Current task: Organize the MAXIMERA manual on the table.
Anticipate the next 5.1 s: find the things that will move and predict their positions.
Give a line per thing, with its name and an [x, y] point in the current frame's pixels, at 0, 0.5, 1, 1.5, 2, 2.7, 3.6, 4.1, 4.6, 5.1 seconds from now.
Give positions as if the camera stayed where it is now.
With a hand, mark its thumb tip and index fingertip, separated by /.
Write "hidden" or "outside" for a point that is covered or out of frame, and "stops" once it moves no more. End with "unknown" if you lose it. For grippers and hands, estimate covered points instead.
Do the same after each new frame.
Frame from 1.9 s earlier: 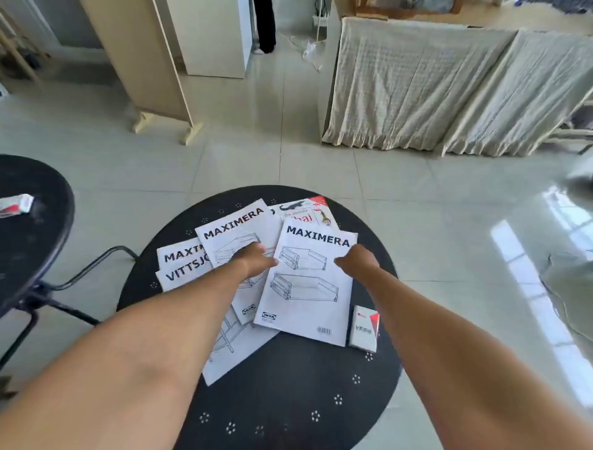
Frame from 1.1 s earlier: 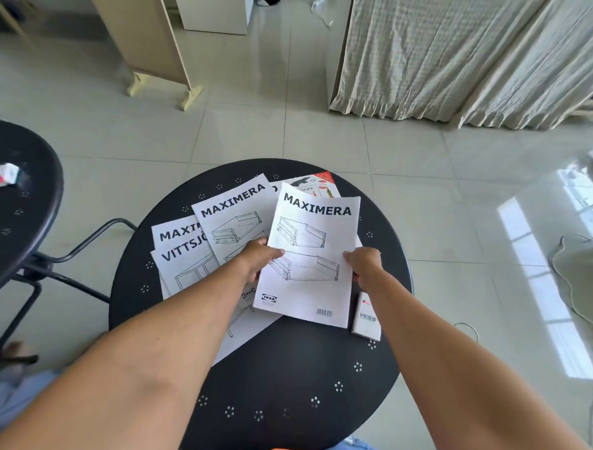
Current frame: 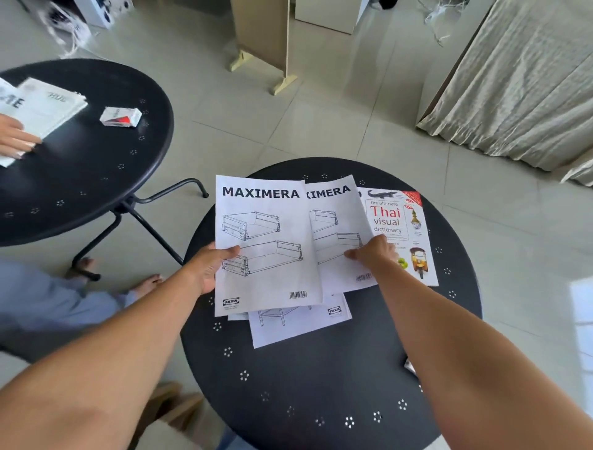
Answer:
white MAXIMERA manual: [266, 245] [280, 232] [302, 217] [269, 226] [231, 268] [228, 280] [250, 256] [218, 268] [221, 261] [245, 258]
white MAXIMERA manual: [335, 236] [344, 217] [372, 232] hidden hidden hidden hidden hidden hidden hidden
white VITTSJÖ manual: [295, 319] [295, 319] [295, 319] [295, 319] [295, 319] [304, 273] [308, 278] hidden hidden hidden
white MAXIMERA manual: [237, 316] [237, 316] [237, 316] [237, 316] [237, 316] [237, 316] [237, 316] [237, 316] [281, 259] [304, 264]
left hand: [242, 253]/[240, 243] [254, 239]/[253, 231] [272, 221]/[277, 216] [249, 233]/[253, 229] [213, 277]/[214, 270] [205, 284]/[208, 278] [227, 258]/[231, 254] [203, 263]/[209, 255] [205, 261]/[213, 253] [231, 257]/[240, 248]
right hand: [345, 254]/[377, 245] [363, 238]/[360, 230] [349, 242]/[338, 234] [337, 241]/[333, 247] [304, 275]/[343, 254] [326, 270]/[331, 266] [296, 254]/[287, 252] [290, 256]/[326, 250] [291, 270]/[315, 259] [311, 272]/[314, 268]

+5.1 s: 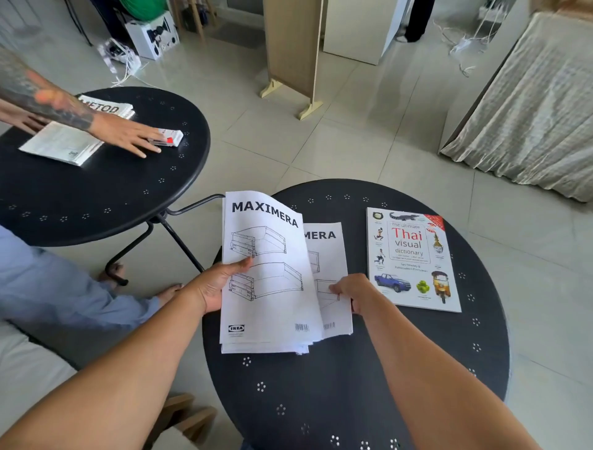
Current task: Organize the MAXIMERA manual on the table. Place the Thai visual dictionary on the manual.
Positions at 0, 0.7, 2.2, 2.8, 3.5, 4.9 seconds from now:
white MAXIMERA manual: [270, 270] [302, 259] [324, 225] [331, 251] [312, 247] [306, 236]
white MAXIMERA manual: [326, 278] [363, 273] hidden hidden hidden hidden
Thai visual dictionary: [411, 258] [411, 258] [411, 258] [411, 258] [403, 258] [362, 241]
left hand: [258, 268]/[264, 261] [280, 253]/[278, 246] [301, 227]/[300, 220] [308, 259]/[313, 251] [293, 253]/[298, 244] [320, 244]/[325, 236]
right hand: [330, 289]/[334, 286] [347, 281]/[339, 274] [348, 237]/[352, 231] [375, 237]/[372, 251] [409, 269]/[458, 282] [399, 250]/[394, 245]

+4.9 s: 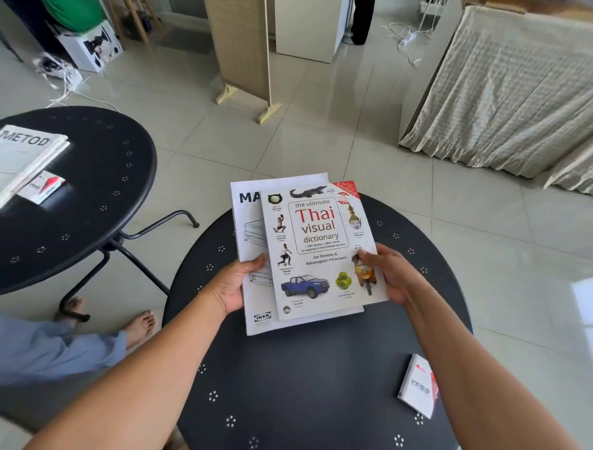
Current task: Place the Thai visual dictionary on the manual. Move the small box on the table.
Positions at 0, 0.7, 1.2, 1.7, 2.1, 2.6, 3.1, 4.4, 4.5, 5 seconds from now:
white MAXIMERA manual: [259, 255] [305, 165] [299, 205] [301, 206] [302, 224] [303, 233] [301, 234] [270, 227] stops
Thai visual dictionary: [321, 251] [306, 240] [297, 253] [299, 261] [297, 271] [296, 275] [295, 274] [251, 284] stops
left hand: [274, 262]/[280, 251] [284, 261]/[283, 244] [274, 269]/[272, 246] [278, 269]/[271, 248] [273, 283]/[272, 263] [270, 290]/[270, 269] [264, 293]/[265, 271] [219, 295]/[215, 291] [220, 296]/[213, 287] [218, 297]/[208, 286]
right hand: [356, 257]/[352, 252] [336, 264]/[340, 243] [333, 274]/[336, 249] [334, 283]/[330, 260] [335, 291]/[331, 269] [327, 299]/[324, 282] [323, 296]/[321, 276] [278, 309]/[284, 305] [278, 307]/[291, 299] [274, 305]/[295, 296]

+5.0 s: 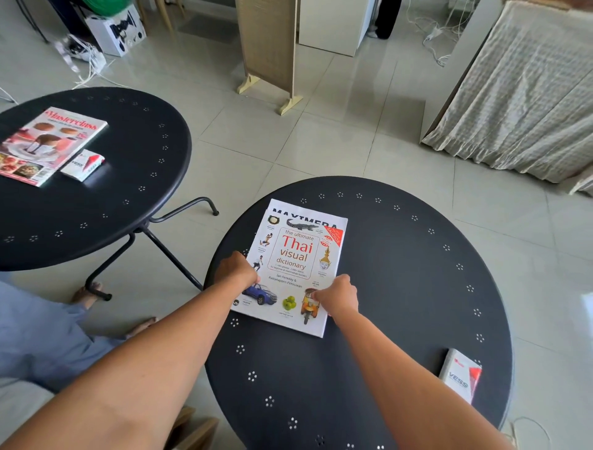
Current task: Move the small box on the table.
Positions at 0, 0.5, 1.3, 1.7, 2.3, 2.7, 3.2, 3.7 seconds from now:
small white and red box: [461, 375] [461, 375] [507, 405] [494, 392] [386, 312] [368, 300] stops
left hand: [257, 281]/[246, 270] [266, 259]/[257, 243] [354, 293]/[355, 277] [326, 292]/[325, 264] [320, 289]/[322, 263] [320, 289]/[321, 264] [313, 293]/[310, 263] [315, 293]/[311, 262]
right hand: [312, 292]/[332, 285] [333, 285]/[343, 280] [466, 356]/[476, 354] [437, 368]/[477, 361] [353, 302]/[380, 286] [339, 295]/[369, 280] [346, 303]/[373, 280] [346, 302]/[372, 280]

